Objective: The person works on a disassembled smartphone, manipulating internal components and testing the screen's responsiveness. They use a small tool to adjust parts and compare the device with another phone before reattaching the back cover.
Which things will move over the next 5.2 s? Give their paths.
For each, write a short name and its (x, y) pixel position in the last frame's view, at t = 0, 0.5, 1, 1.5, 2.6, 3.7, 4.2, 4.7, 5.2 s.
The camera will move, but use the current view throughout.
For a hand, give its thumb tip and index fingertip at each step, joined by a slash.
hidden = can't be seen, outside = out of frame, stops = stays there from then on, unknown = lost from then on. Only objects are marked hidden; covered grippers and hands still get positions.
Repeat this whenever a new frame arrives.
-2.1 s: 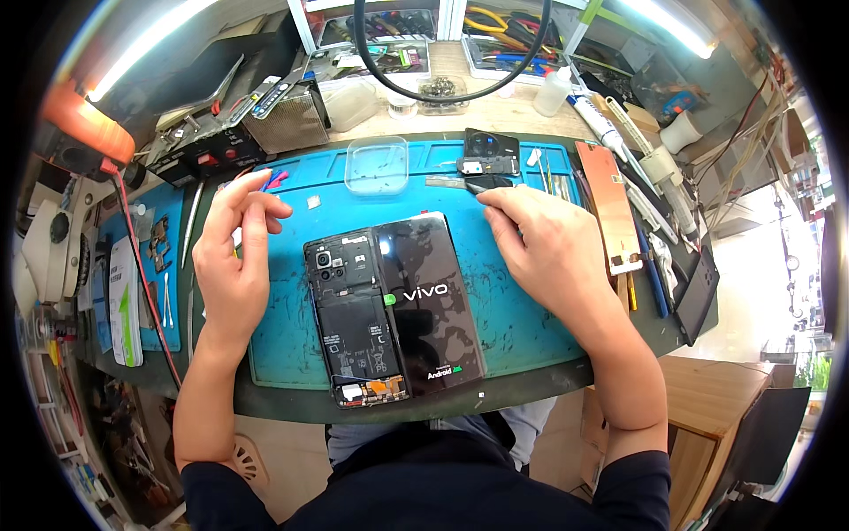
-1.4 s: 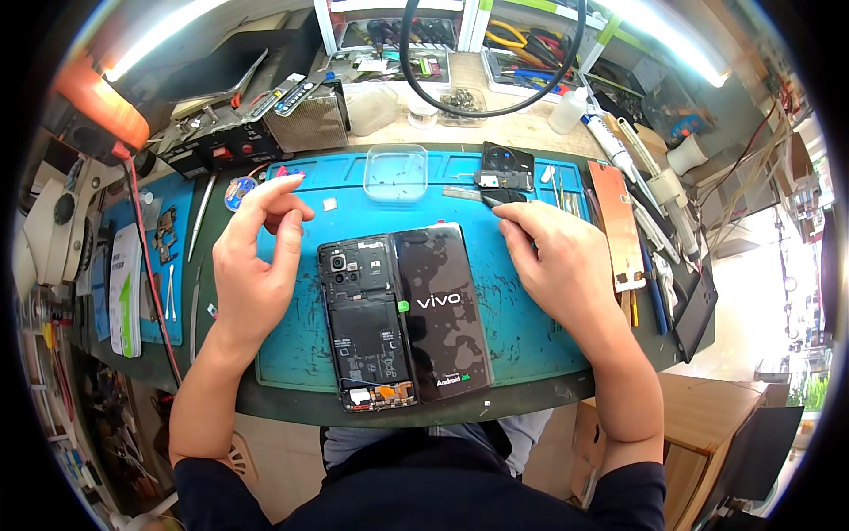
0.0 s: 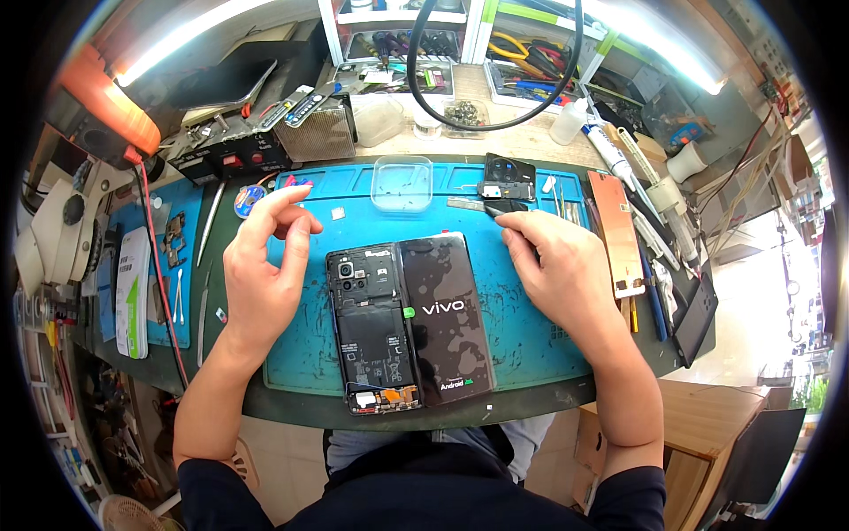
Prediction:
left hand: (302, 222)/(306, 187) (274, 206)/(282, 171) (281, 216)/(286, 178) (284, 221)/(281, 176) (283, 222)/(277, 175) (213, 191)/(211, 236) (217, 189)/(210, 233) (220, 189)/(214, 229) (221, 189)/(215, 228)
right hand: (509, 233)/(508, 222) (508, 234)/(507, 224) (553, 208)/(540, 174) (536, 224)/(546, 199) (514, 220)/(513, 206) (500, 246)/(498, 237) stops

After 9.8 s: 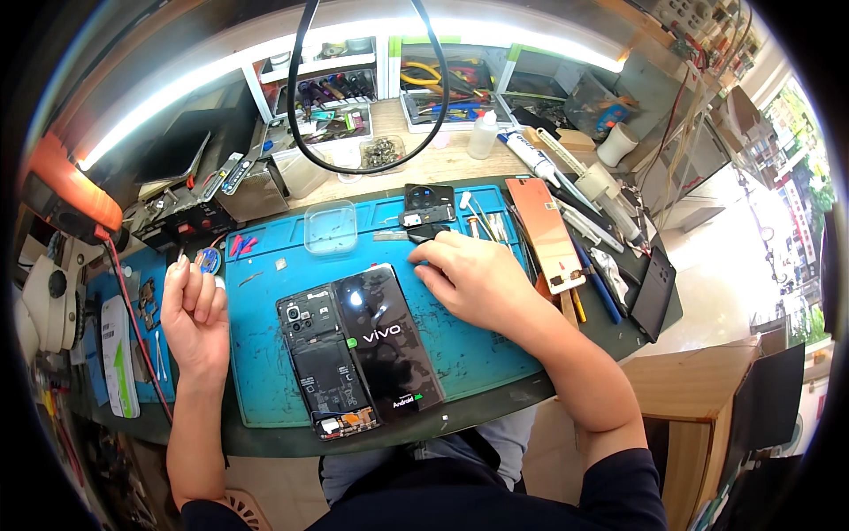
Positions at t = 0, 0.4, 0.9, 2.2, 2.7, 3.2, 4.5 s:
left hand: (178, 258)/(180, 290) (177, 258)/(181, 289) (184, 259)/(182, 287) (194, 257)/(188, 297) stops

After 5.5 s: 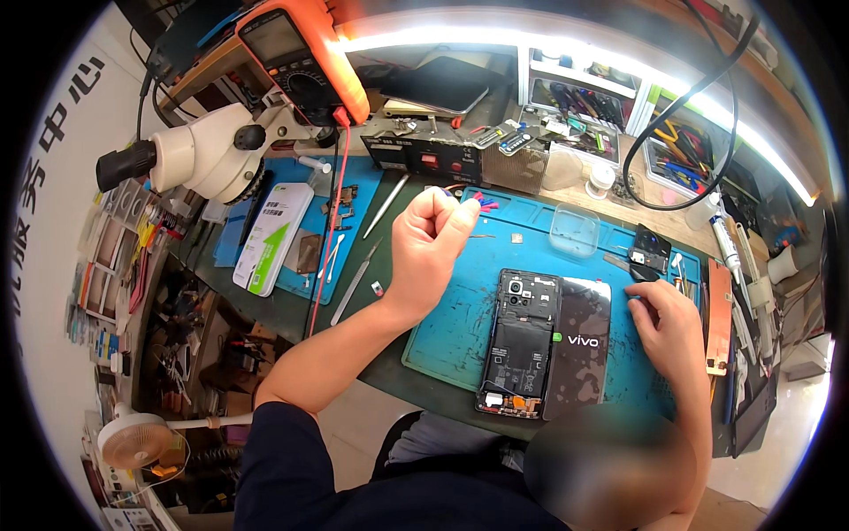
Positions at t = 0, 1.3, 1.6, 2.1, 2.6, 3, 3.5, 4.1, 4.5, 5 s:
blue plastic screen film: (235, 231) (235, 231) (235, 231) (236, 227) (270, 220) stops
left hand: (470, 203)/(439, 234) (479, 292)/(481, 274) (254, 243)/(235, 231) (231, 238)/(211, 234) (248, 231)/(249, 226) (224, 226)/(220, 222) (388, 217)/(397, 184) (447, 215)/(454, 191) (430, 206)/(439, 183) (433, 206)/(441, 183)
right hand: (635, 304)/(635, 295) (631, 298)/(630, 290) (639, 300)/(639, 290) (641, 295)/(641, 287) (642, 294)/(642, 285) (639, 300)/(640, 291) (632, 302)/(633, 292) (629, 304)/(631, 293) (628, 303)/(630, 294) (616, 332)/(618, 306)

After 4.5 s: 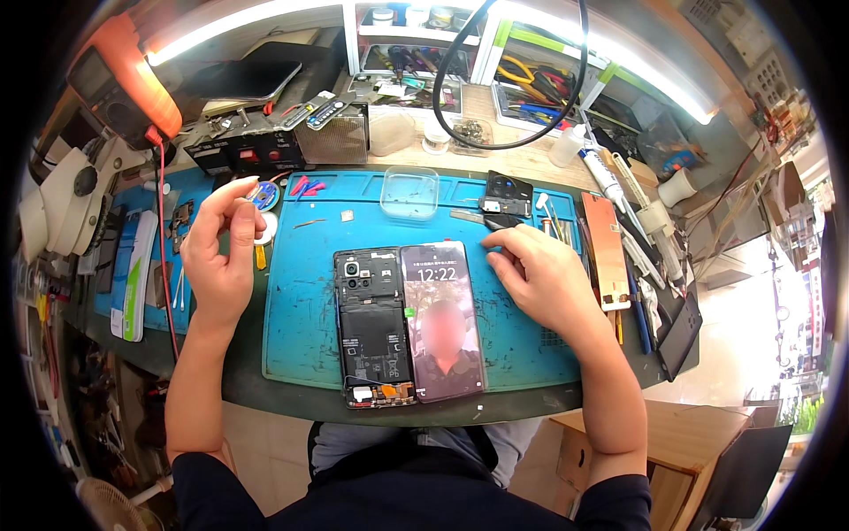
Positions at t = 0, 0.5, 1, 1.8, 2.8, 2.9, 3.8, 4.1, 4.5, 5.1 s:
left hand: (247, 207)/(252, 180) (250, 206)/(255, 179) (249, 212)/(254, 183) (250, 216)/(257, 185) (256, 218)/(262, 192) (257, 218)/(263, 192) (259, 217)/(265, 192) (261, 218)/(268, 193) (297, 285)/(299, 252) (330, 342)/(316, 300)
right hand: (493, 258)/(493, 247) (482, 292)/(477, 263) (477, 394)/(469, 327) (480, 411)/(463, 339) (468, 350)/(474, 268) (465, 357)/(467, 273) (475, 434)/(452, 357) (466, 359)/(466, 281) (462, 385)/(471, 295) (471, 361)/(480, 275)

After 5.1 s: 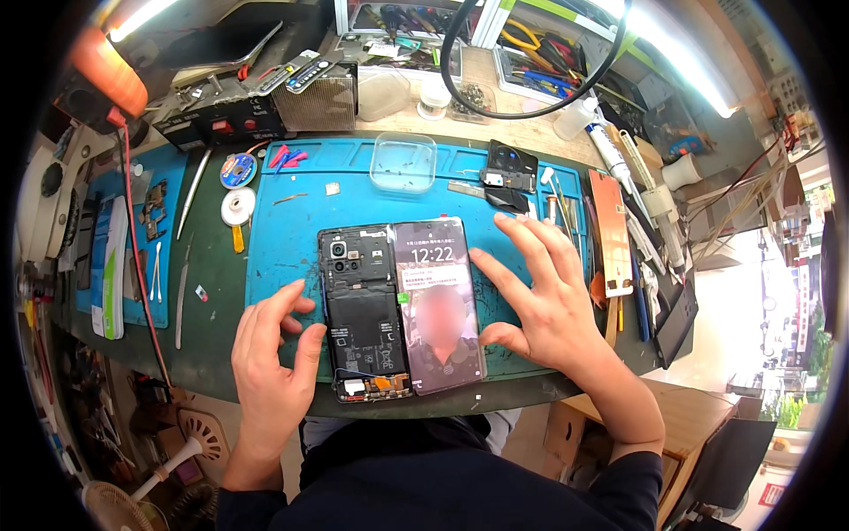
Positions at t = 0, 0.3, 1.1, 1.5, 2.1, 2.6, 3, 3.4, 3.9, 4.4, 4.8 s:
right hand: (469, 349)/(478, 254) (469, 420)/(451, 337) (477, 436)/(448, 350) (491, 451)/(460, 363) (486, 453)/(460, 358) (501, 441)/(484, 350) (476, 380)/(469, 284) (481, 377)/(477, 276) (482, 381)/(472, 279) (486, 393)/(473, 283) (480, 394)/(468, 290)

